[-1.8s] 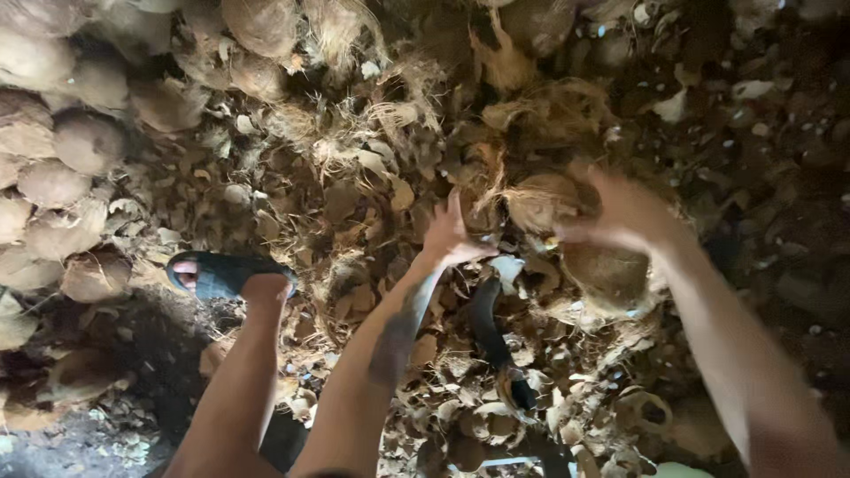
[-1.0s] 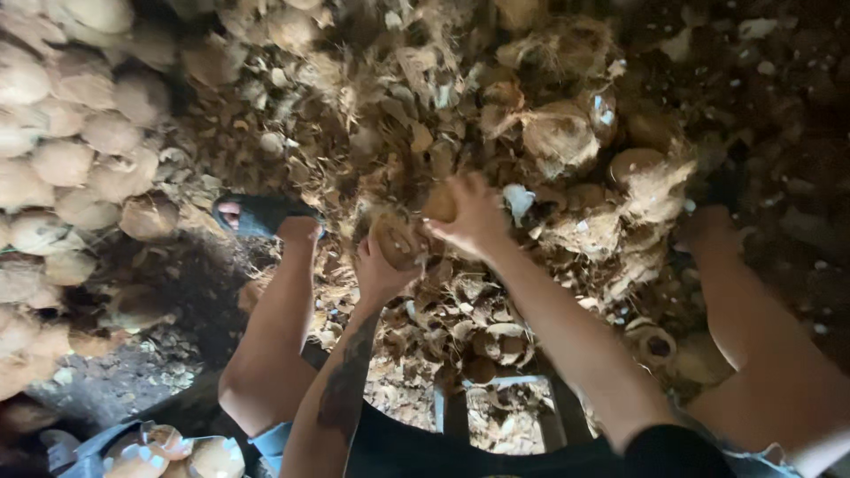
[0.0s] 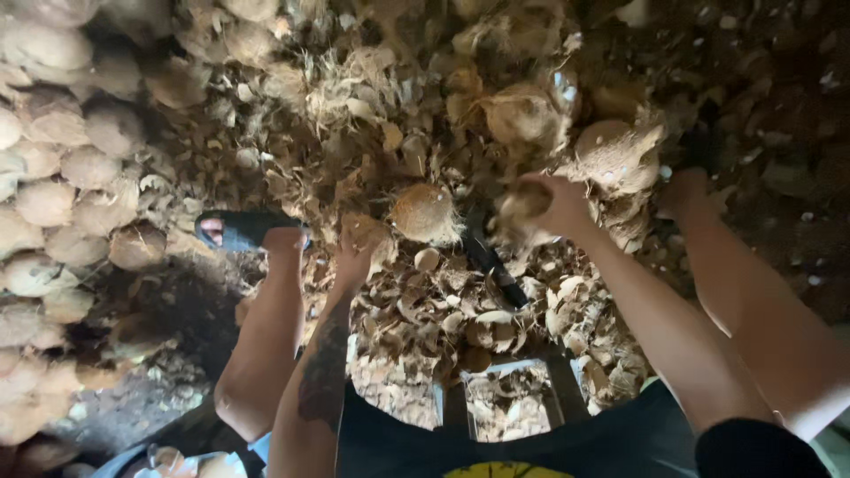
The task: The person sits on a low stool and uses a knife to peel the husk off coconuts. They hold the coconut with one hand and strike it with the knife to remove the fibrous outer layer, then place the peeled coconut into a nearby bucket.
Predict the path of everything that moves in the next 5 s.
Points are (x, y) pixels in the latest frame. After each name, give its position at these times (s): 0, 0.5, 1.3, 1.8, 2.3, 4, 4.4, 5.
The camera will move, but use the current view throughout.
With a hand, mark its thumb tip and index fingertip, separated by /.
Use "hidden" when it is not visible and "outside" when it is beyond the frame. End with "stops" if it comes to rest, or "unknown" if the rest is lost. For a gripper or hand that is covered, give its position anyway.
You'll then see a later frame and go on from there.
pale tufted coconut: (525, 208) (410, 266) (413, 261) (411, 269) (412, 262) stops
small round coconut: (604, 143) (604, 143) (558, 158) (358, 190) (365, 185) stops
oval fibrous coconut: (521, 116) (521, 116) (521, 116) (521, 116) (506, 112) (322, 176) stops
tufted brown coconut: hidden hidden hidden hidden hidden (484, 117) (484, 117) (467, 113)
loose clump of husk fibre: (511, 35) (511, 35) (511, 35) (511, 35) (511, 35) (511, 35) (547, 26) (553, 47)
left hand: (379, 249)/(345, 230) (411, 270)/(386, 243) (419, 279)/(374, 243) (424, 281)/(373, 247) (406, 238)/(371, 211) (361, 183)/(317, 171) (358, 182)/(314, 171) (350, 178)/(311, 163)
right hand: (504, 232)/(517, 189) (409, 279)/(434, 233) (535, 185)/(568, 139) (355, 212)/(354, 168) (488, 152)/(526, 95) (483, 92)/(504, 25) (539, 43)/(580, 13) (466, 135)/(469, 96)

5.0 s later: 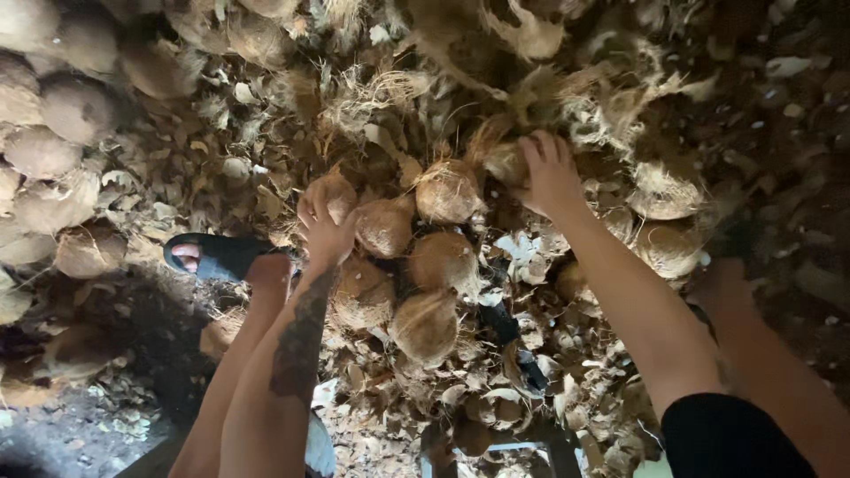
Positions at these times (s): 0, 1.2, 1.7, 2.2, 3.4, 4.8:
tufted brown coconut: (511, 162) (558, 196) stops
large round coconut: hidden (562, 205) (594, 230) (499, 213) (508, 216) (507, 213)
pale rough coconut: (667, 248) (667, 248) (667, 248) (667, 248) (667, 248) (589, 316)
brown husky coconut: (578, 281) (578, 281) (578, 281) (578, 281) (573, 244) (571, 250)
left hand: (365, 214)/(320, 188) (385, 229)/(352, 189) (396, 266)/(362, 224) (417, 249)/(383, 215) (498, 251)/(501, 215) (588, 352)/(602, 319)
right hand: (506, 185)/(516, 142) (537, 216)/(572, 195) (566, 228)/(628, 199) (476, 258)/(496, 190) (541, 252)/(583, 223) (654, 311)/(652, 290)

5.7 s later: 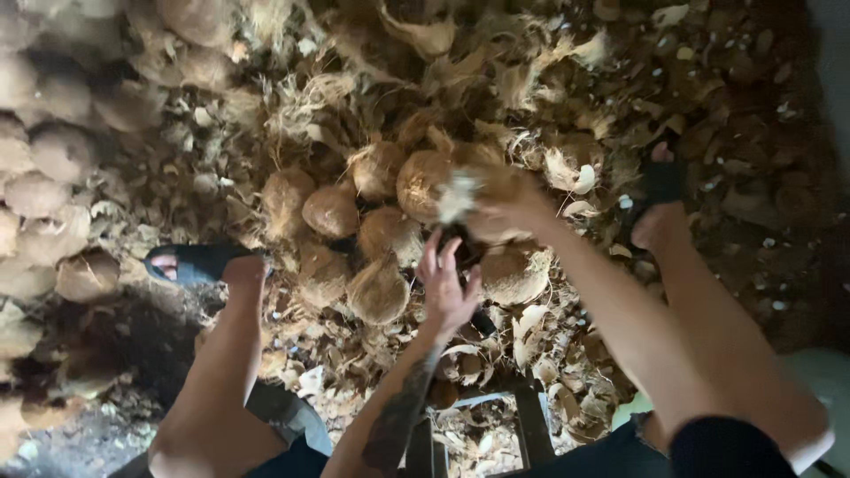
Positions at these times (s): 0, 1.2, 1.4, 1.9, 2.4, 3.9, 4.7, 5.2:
curved knife with black handle: (478, 316) (478, 316) (478, 316) (457, 301) (442, 292) (336, 352) (543, 342) (524, 323)
coconut with pale tuft: (494, 203) (453, 239) stops
brown husky coconut: hidden (518, 240) (467, 245) (481, 233) (496, 249) (444, 315) (449, 307) (441, 298)
left hand: (480, 270)/(467, 244) (473, 336)/(464, 307) (481, 322)/(454, 304) (493, 357)/(503, 330) (476, 341)/(480, 330) (311, 377)/(296, 377) (465, 350)/(417, 306) (466, 342)/(425, 285)
right hand: (483, 192)/(496, 184) (499, 266)/(507, 218) (463, 279)/(478, 229) (450, 231)/(485, 211) (467, 252)/(505, 221) (412, 332)/(414, 323) (520, 326)/(521, 327) (491, 320)/(496, 328)

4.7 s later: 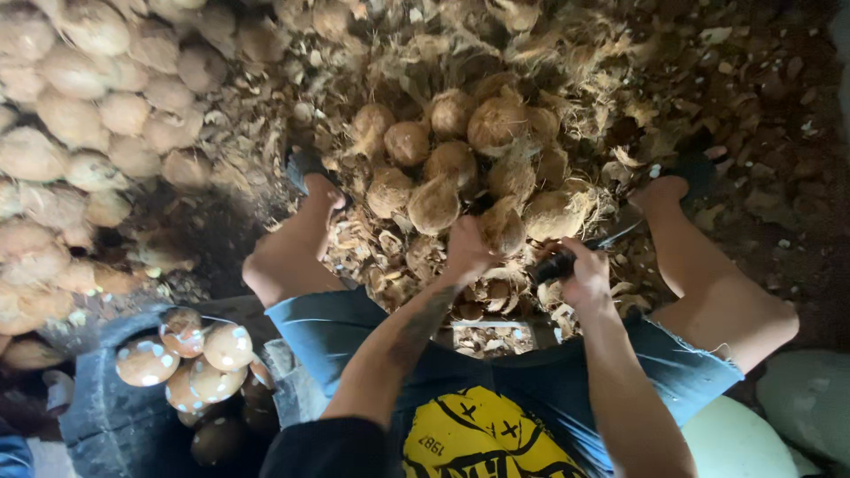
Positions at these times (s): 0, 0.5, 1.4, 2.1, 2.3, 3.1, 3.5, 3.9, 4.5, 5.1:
curved knife with black handle: (582, 251) (566, 239) (501, 232) (485, 293) (507, 263) (475, 219) (455, 241) stops
brown husky coconut: (501, 228) (493, 224) (431, 224) (402, 237) (396, 236) (405, 248) (440, 282) (442, 305) (453, 306) (449, 277)
left hand: (510, 261)/(474, 223) (510, 257)/(481, 212) (378, 222)/(397, 198) (370, 230)/(388, 223) (363, 230)/(383, 218) (366, 240)/(389, 228) (431, 247)/(440, 241) (473, 321)/(484, 279) (460, 283)/(475, 251) (421, 238)/(430, 267)
right hand: (564, 238)/(562, 244) (538, 237)/(539, 248) (463, 232)/(466, 246) (499, 332)/(495, 325) (492, 295)/(501, 304) (487, 260)/(489, 258) (476, 313)/(456, 312) (435, 316)/(445, 319) (432, 301)/(446, 301) (576, 179)/(569, 183)

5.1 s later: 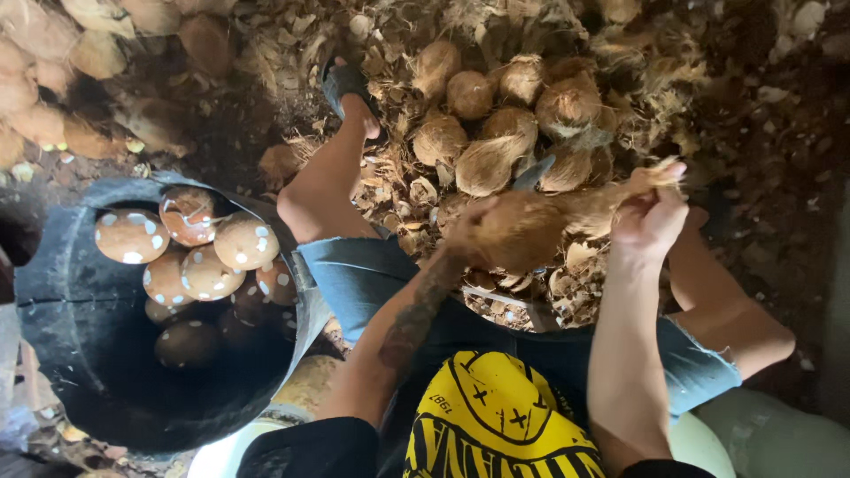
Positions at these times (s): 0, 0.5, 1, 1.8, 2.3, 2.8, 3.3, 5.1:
brown husky coconut: (515, 231) (494, 219) (503, 243) (501, 225) (493, 239) (488, 214) (483, 224) (487, 211)
strip of husk fibre: (624, 193) (763, 180) (566, 207) (691, 216) (539, 215) (794, 200) hidden (633, 216)
left hand: (503, 183)/(509, 214) (474, 191)/(500, 190) (500, 218)/(531, 213) (493, 193)/(517, 200) (497, 203)/(515, 201) (463, 184)/(506, 188) (427, 227)/(475, 166) (451, 188)/(489, 183)
right hand: (671, 171)/(665, 173) (798, 179)/(780, 177) (580, 188)/(580, 201) (766, 178)/(735, 190) (484, 208)/(483, 218) outside/(804, 180) (455, 227)/(467, 238) (651, 222)/(645, 229)

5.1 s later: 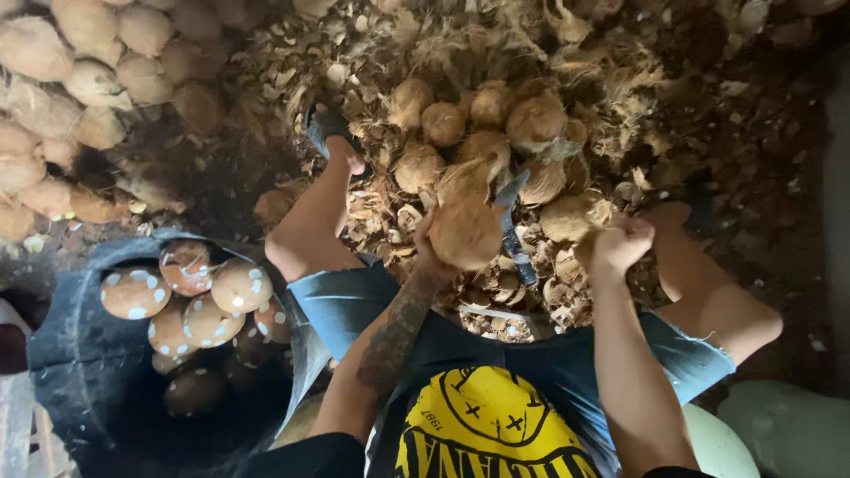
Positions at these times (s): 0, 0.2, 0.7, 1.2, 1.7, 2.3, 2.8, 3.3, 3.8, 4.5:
curved knife with black handle: (511, 226) (511, 226) (511, 226) (511, 226) (510, 211) (527, 211) (524, 256) (502, 264) (508, 262) (497, 264)
brown husky coconut: (466, 231) (465, 231) (469, 225) (475, 223) (461, 220) (442, 230) (453, 231) (444, 219) (440, 223) (438, 221)
strip of husk fibre: (608, 220) (650, 223) (653, 97) hidden hidden hidden hidden hidden hidden hidden
left hand: (430, 214)/(465, 205) (430, 213)/(464, 210) (439, 207)/(467, 208) (450, 205)/(479, 215) (427, 203)/(457, 200) (410, 196)/(443, 202) (426, 203)/(449, 209) (428, 201)/(441, 199) (417, 199)/(438, 194) (413, 205)/(438, 199)
right hand: (626, 224)/(622, 231) (667, 214)/(659, 221) (676, 86)/(673, 98) (647, 92)/(671, 93) (512, 265)/(524, 242) (512, 259)/(519, 257) (514, 291)/(501, 293) (504, 293)/(496, 258) (506, 284)/(502, 250) (496, 289)/(490, 254)

